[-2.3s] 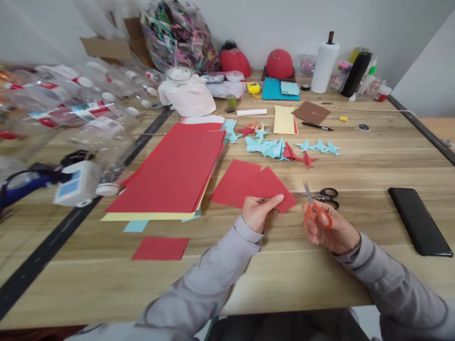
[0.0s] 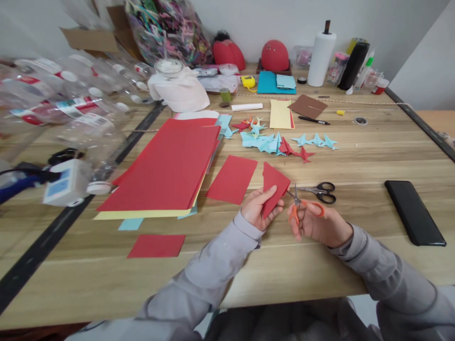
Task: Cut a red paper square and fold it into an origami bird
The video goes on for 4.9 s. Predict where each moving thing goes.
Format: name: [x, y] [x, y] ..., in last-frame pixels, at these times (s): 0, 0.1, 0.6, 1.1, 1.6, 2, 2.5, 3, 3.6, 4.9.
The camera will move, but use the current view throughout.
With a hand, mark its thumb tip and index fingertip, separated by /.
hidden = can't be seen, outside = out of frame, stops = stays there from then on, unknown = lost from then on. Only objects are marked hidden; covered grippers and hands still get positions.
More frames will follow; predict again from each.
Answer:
red paper square with diagonal fold: [275, 189] [276, 189] [278, 191] [274, 196] [272, 200] [274, 202] [272, 202] [271, 201] [270, 201] [275, 205]
narrow red paper strip: [267, 172] [268, 171] [266, 173] [261, 177] [257, 181] [259, 183] [258, 182] [256, 181] [255, 181] [263, 181]
left hand: [278, 186]/[283, 187] [281, 187]/[284, 190] [289, 197]/[283, 192] [286, 202]/[285, 197] [288, 199]/[286, 201] [291, 202]/[288, 207] [291, 202]/[288, 205] [289, 202]/[286, 204] [289, 202]/[285, 203] [280, 188]/[278, 196]
right hand: [307, 203]/[290, 215] [307, 202]/[291, 215] [311, 204]/[289, 191] [305, 211]/[289, 188] [308, 213]/[290, 212] [310, 210]/[297, 219] [308, 209]/[296, 214] [308, 214]/[303, 216] [305, 215]/[304, 218] [311, 210]/[306, 218]

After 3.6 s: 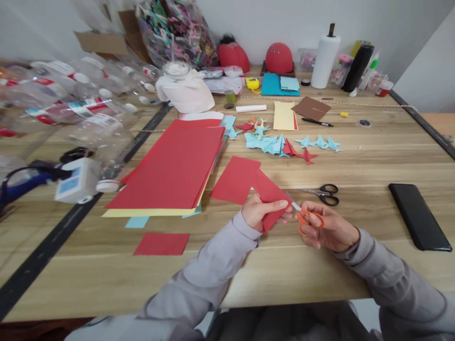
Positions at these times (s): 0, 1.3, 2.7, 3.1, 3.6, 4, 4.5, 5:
red paper square with diagonal fold: [273, 202] [278, 206] [280, 208] [279, 208] [280, 208] [282, 214] [287, 219] [286, 218]
narrow red paper strip: [259, 182] [266, 182] [263, 186] [262, 185] [264, 185] [268, 189] [272, 193] [272, 192]
left hand: [293, 203]/[288, 204] [283, 189]/[282, 198] [286, 196]/[282, 196] [286, 195]/[280, 198] [285, 195]/[282, 196] [289, 203]/[286, 205] [296, 208]/[293, 209] [291, 199]/[288, 203]
right hand: [308, 217]/[307, 220] [314, 212]/[309, 219] [313, 213]/[313, 219] [311, 215]/[312, 220] [313, 213]/[313, 217] [318, 211]/[313, 226] stops

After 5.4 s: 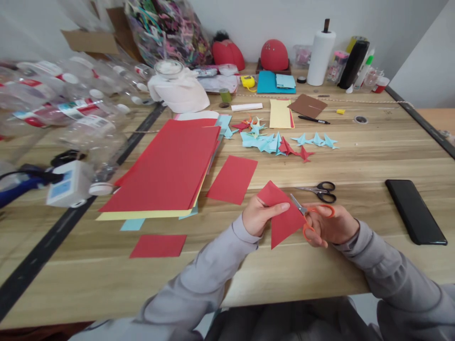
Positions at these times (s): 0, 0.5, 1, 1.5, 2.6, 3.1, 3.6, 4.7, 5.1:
left hand: [291, 205]/[287, 205] [290, 201]/[285, 201] [289, 199]/[284, 198] stops
right hand: [315, 208]/[308, 227] [315, 209]/[310, 218] [314, 208]/[311, 215] [311, 211]/[311, 217] [314, 210]/[309, 218] [312, 206]/[309, 215] [311, 210]/[311, 216] [308, 211]/[307, 216] [306, 212]/[305, 216]

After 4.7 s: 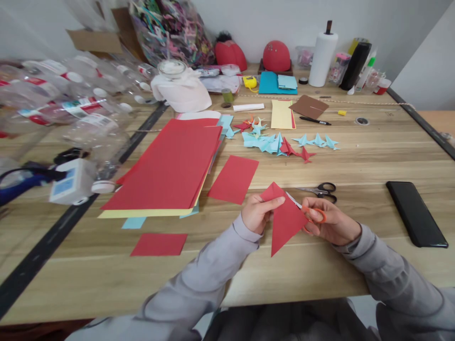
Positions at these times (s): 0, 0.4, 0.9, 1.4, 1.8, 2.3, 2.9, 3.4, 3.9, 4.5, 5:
orange-handled scissors: [307, 211] [306, 211] [309, 196] [305, 201] [309, 199] [323, 184] [328, 182] [313, 192] [307, 201] stops
red paper square with diagonal fold: [286, 220] [284, 219] [287, 213] [284, 211] [285, 205] [301, 189] [290, 192] [288, 198] [279, 191] stops
narrow red paper strip: [269, 192] [269, 192] [267, 189] [266, 189] [267, 187] [233, 224] [211, 217] stops
left hand: [286, 199]/[284, 202] [287, 198]/[285, 200] [285, 195]/[281, 196] [283, 191]/[280, 193] [269, 176]/[270, 185] [246, 215]/[229, 218] [303, 196]/[298, 192] [297, 194]/[295, 193] [288, 190]/[285, 185] stops
right hand: [309, 212]/[307, 217] [306, 213]/[305, 217] [307, 202]/[310, 199] [297, 210]/[304, 195] [299, 206]/[305, 194] [314, 190]/[317, 180] [319, 188]/[322, 178] [304, 204]/[307, 191] [302, 210]/[302, 193] [301, 210]/[300, 196] [301, 211]/[301, 197]

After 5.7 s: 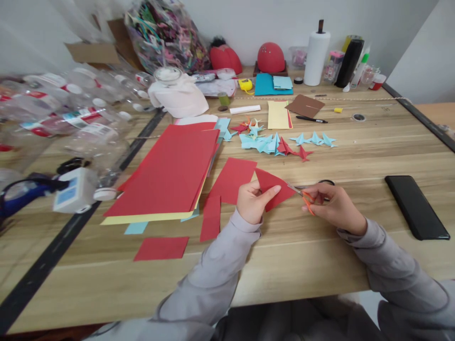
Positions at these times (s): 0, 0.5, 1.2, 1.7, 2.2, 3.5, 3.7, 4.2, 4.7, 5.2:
orange-handled scissors: [306, 199] [305, 199] [305, 199] [304, 201] [305, 202] [309, 193] [308, 195] [309, 189] [321, 182] [319, 182]
red paper square with diagonal fold: [275, 190] [275, 192] [275, 193] [275, 193] [279, 195] [285, 202] [285, 202] [291, 219] [294, 234] [292, 225]
left hand: [282, 187]/[279, 183] [283, 187]/[280, 185] [283, 187]/[280, 187] [284, 188]/[281, 186] [290, 193]/[287, 189] [286, 186]/[284, 194] [287, 187]/[284, 195] [299, 203]/[295, 208] [308, 220]/[301, 225] [303, 208]/[293, 217]
right hand: [301, 207]/[300, 195] [300, 209]/[299, 198] [300, 208]/[300, 198] [298, 211]/[300, 200] [299, 212]/[299, 200] [302, 204]/[304, 193] [300, 206]/[304, 195] [304, 200]/[308, 188] [311, 191]/[313, 180] [322, 186]/[319, 183]

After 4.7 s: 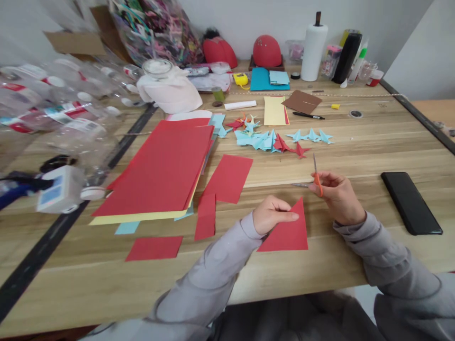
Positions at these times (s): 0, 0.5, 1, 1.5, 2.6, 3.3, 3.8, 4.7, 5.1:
orange-handled scissors: [317, 179] [315, 180] [343, 163] [342, 170] [341, 167] stops
red paper square with diagonal fold: [290, 231] [288, 222] [288, 214] [286, 199] [288, 188] [284, 190] [286, 195] [293, 186] [285, 195]
left hand: [304, 217]/[297, 222] [299, 206]/[289, 214] [294, 199]/[291, 202] [284, 186]/[283, 185] [300, 207]/[284, 192] [283, 187]/[275, 178] [282, 184]/[279, 182] [272, 193]/[287, 187] [271, 196]/[278, 193]
right hand: [307, 188]/[310, 177] [319, 183]/[316, 180] [336, 164]/[343, 162] [334, 165]/[341, 170] [295, 186]/[289, 177] [294, 193]/[289, 184] [305, 178]/[297, 171] [307, 185]/[301, 180] [305, 200]/[294, 203]

